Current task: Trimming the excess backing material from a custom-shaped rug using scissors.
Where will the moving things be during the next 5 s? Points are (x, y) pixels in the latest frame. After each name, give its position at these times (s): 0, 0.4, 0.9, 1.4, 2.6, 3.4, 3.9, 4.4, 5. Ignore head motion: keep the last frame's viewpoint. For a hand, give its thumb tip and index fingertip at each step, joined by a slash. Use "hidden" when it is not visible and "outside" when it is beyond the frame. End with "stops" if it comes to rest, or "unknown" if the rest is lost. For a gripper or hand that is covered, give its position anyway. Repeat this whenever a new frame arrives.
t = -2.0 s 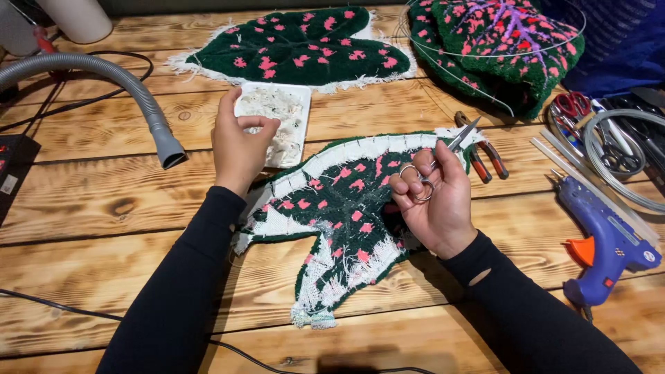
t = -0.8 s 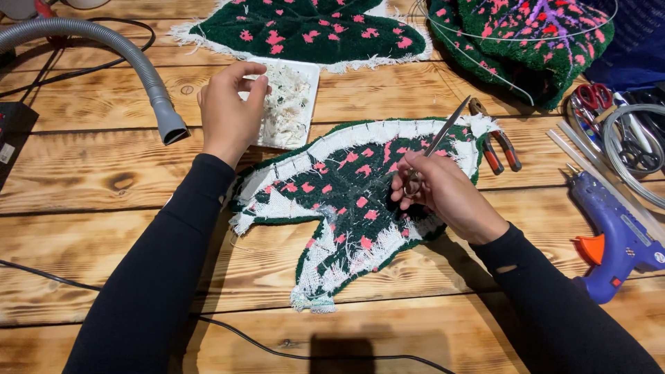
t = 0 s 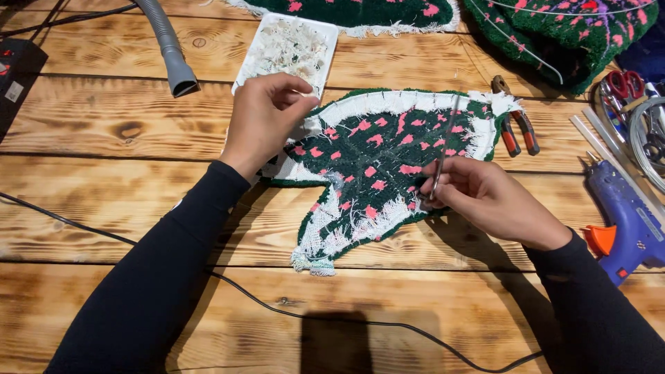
silver scissors: (445, 149) (438, 167) (440, 166) (457, 178) (475, 131) (520, 108) (500, 102) (498, 121) (442, 189)
white tray of fabric scraps: (287, 60) (287, 60) (287, 60) (287, 60) (283, 67) (392, 118) (384, 103) (391, 104) (391, 104)
left hand: (315, 100)/(311, 94) (369, 212)/(370, 196) (376, 228)/(372, 223) (401, 211)/(397, 211) (225, 77)/(228, 78) (304, 128)/(299, 104) (292, 107)/(291, 90) (362, 184)/(359, 173) (370, 195)/(380, 177)
right hand: (437, 185)/(423, 181) (438, 209)/(449, 210) (450, 209)/(456, 191) (484, 209)/(486, 185) (472, 168)/(485, 153) (496, 135)/(487, 139) (478, 133)/(471, 133) (481, 163)/(479, 157) (468, 225)/(463, 192)

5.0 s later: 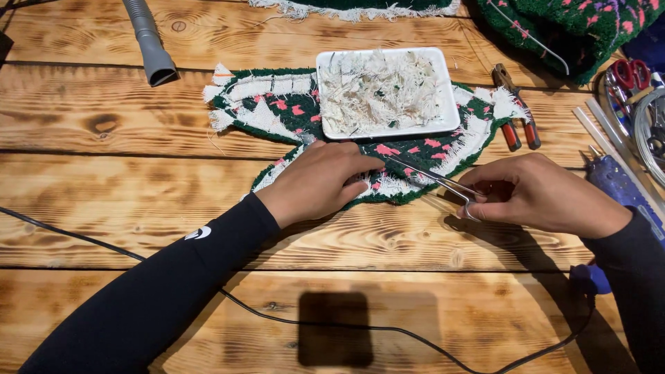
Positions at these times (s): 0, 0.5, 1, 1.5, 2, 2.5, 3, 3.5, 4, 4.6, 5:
silver scissors: (439, 180) (446, 175) (433, 183) (427, 195) (426, 191) (428, 191) (425, 190) (424, 186) stops
left hand: (365, 186)/(376, 168) (374, 82)/(361, 87) (367, 149)/(354, 143) (369, 185)/(360, 181) (364, 185)/(358, 181) (362, 189)/(363, 187) (369, 178)/(358, 178) (368, 180)/(360, 177) stops
right hand: (464, 215)/(459, 182) (467, 209)/(463, 181) (459, 216)/(452, 183) (457, 220)/(448, 191) (460, 217)/(448, 196) (465, 215)/(454, 203) (459, 212)/(448, 198) (458, 199)/(447, 191) (459, 203)/(462, 181) (445, 208)/(455, 184) (449, 210)/(462, 189)

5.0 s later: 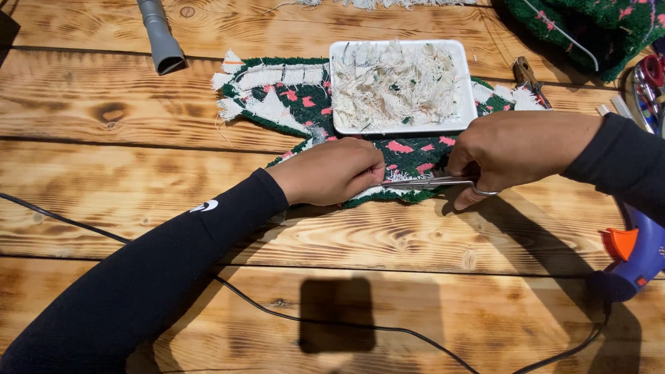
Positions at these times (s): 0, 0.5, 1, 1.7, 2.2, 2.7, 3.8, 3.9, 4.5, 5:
silver scissors: (434, 182) (438, 182) (435, 183) (430, 184) (426, 182) (427, 182) (425, 182) (423, 181) (422, 183) (418, 185)
left hand: (379, 180)/(374, 175) (378, 179)/(373, 174) (378, 179)/(373, 174) (365, 186)/(370, 177) (371, 182)/(363, 175) (372, 181)/(363, 174) (366, 182)/(363, 170) stops
right hand: (459, 212)/(472, 191) (465, 215)/(474, 196) (460, 214)/(476, 192) (453, 217)/(469, 192) (442, 215)/(454, 187) (446, 215)/(454, 185) (441, 214)/(455, 186) (445, 209)/(453, 189) (442, 215)/(455, 184) (435, 216)/(448, 188)

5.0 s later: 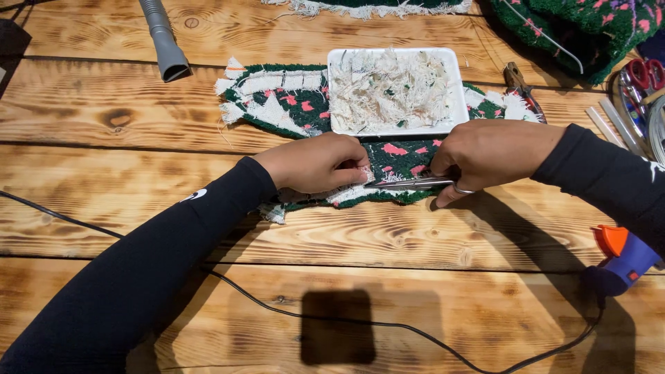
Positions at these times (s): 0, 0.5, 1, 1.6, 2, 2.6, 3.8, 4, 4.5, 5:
silver scissors: (418, 184) (416, 183) (414, 182) (412, 183) (411, 184) (409, 184) (407, 183) (409, 183) (404, 184) (404, 185)
left hand: (365, 179)/(360, 171) (360, 187)/(354, 175) (359, 183)/(343, 171) (359, 183)/(348, 169) (360, 182)/(350, 169) (355, 190)/(354, 178) (353, 183)/(347, 170) (353, 183)/(349, 169) (354, 181)/(349, 170) (353, 187)/(348, 173)
right hand: (435, 215)/(448, 187) (434, 212)/(450, 183) (430, 211)/(441, 186) (431, 215)/(444, 186) (426, 211)/(437, 188) (427, 218)/(449, 186) (428, 206)/(433, 180) (429, 208)/(438, 181) (424, 204)/(426, 180) (422, 213)/(439, 183)

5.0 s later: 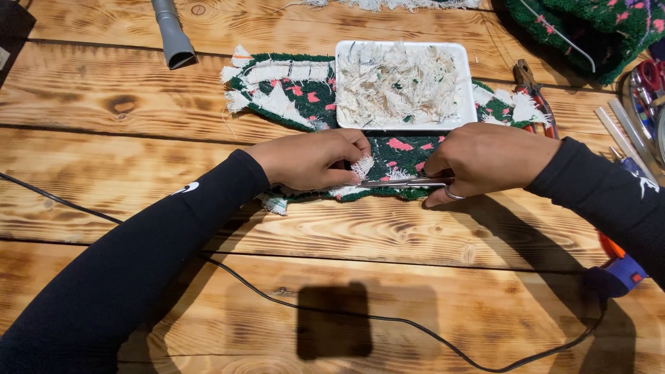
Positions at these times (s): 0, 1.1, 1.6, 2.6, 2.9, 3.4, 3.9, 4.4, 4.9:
silver scissors: (409, 183) (415, 185) (428, 185) (425, 184) (426, 183) (427, 182) (426, 182) (420, 188) (415, 189)
small scrap of white backing mesh: (362, 166) (372, 140) hidden hidden hidden hidden hidden hidden hidden
left hand: (358, 184)/(353, 169) (370, 160)/(357, 161) (392, 81)/(386, 75) (360, 185)/(358, 176) (364, 179)/(351, 182) (372, 89)/(360, 97) (366, 93)/(355, 97) (351, 186)/(350, 180) (351, 187)/(358, 176)
right hand: (427, 212)/(445, 182) (432, 218)/(447, 188) (442, 218)/(458, 189) (440, 217)/(448, 188) (442, 217)/(450, 185) (443, 215)/(446, 183) (440, 214)/(448, 183) (435, 219)/(447, 190) (433, 222)/(447, 191)

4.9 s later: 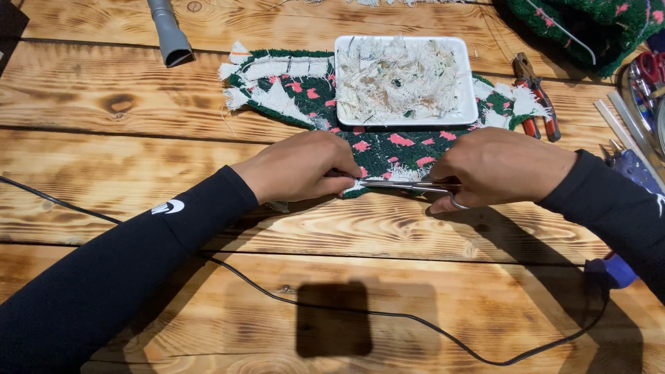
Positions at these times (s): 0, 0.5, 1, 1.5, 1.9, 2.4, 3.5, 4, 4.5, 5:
silver scissors: (412, 186) (411, 185) (409, 184) (408, 185) (405, 185) (404, 184) (407, 183) (402, 185) stops
left hand: (347, 185)/(355, 174) (360, 176)/(345, 174) (356, 175)/(350, 171) (354, 176)/(350, 172) (356, 175)/(349, 171) (352, 174)/(346, 169) (347, 179)/(340, 172) stops
right hand: (431, 219)/(446, 187) (428, 214)/(437, 187) (426, 208)/(434, 184) (427, 211)/(436, 184) (422, 209)/(425, 184) (426, 203)/(426, 181) (425, 219)/(444, 188) (419, 218)/(425, 187) (413, 213)/(426, 185) (418, 218)/(423, 185)

